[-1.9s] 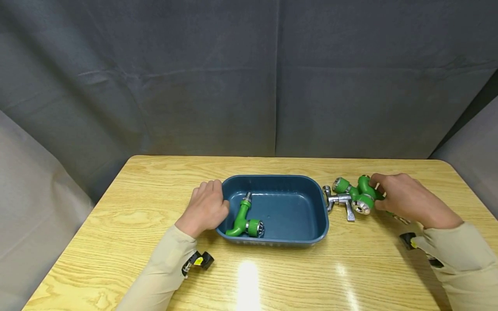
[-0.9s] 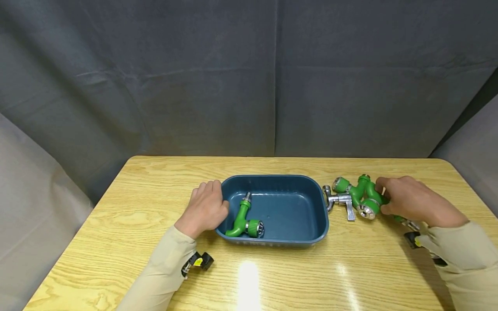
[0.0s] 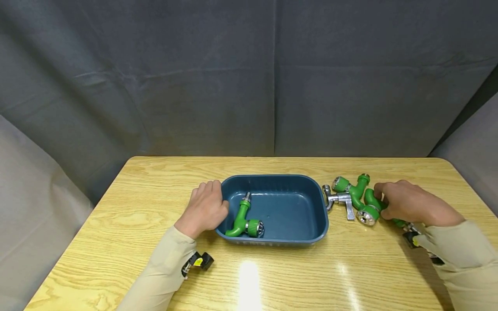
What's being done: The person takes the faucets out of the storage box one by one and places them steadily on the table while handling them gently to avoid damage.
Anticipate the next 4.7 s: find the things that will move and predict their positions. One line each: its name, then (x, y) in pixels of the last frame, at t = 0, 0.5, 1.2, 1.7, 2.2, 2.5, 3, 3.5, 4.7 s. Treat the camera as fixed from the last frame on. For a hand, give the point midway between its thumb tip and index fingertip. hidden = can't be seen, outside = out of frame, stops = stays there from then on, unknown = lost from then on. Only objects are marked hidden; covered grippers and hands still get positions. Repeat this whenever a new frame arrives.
right hand: (382, 208) (382, 209) (381, 211) (382, 212) (381, 211) (381, 212) (383, 212) (385, 202) (363, 197)

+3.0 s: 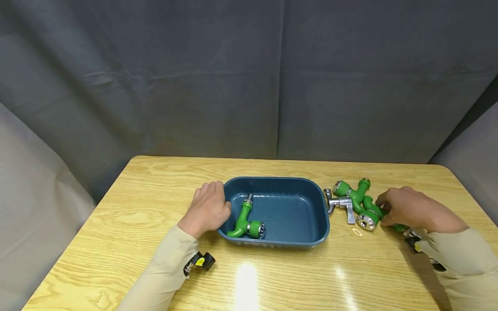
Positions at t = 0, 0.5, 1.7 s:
right hand: (383, 217) (386, 207) (363, 201)

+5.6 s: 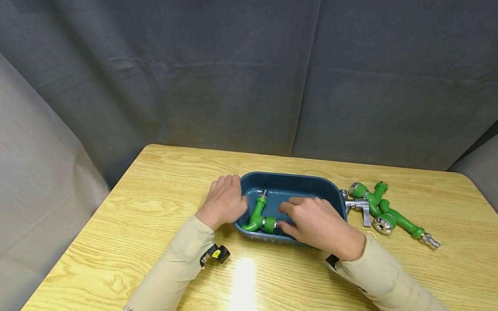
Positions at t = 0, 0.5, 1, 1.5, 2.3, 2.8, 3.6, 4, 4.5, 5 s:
right hand: (286, 218) (278, 220) (276, 216) (274, 220) (274, 223) (277, 221) stops

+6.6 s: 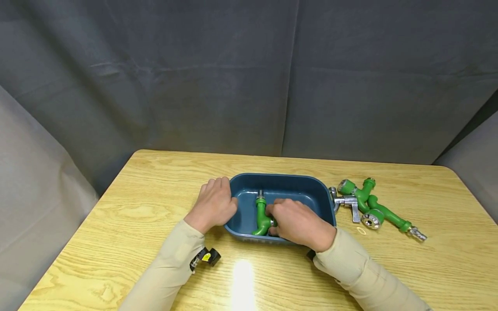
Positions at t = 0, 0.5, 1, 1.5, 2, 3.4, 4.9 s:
green faucet with chrome nozzle: (262, 219) (263, 218) (263, 216) (264, 216) (263, 215) (272, 215) (283, 213)
right hand: (276, 224) (278, 223) (279, 221) (279, 220) (278, 220) (287, 218) (296, 215)

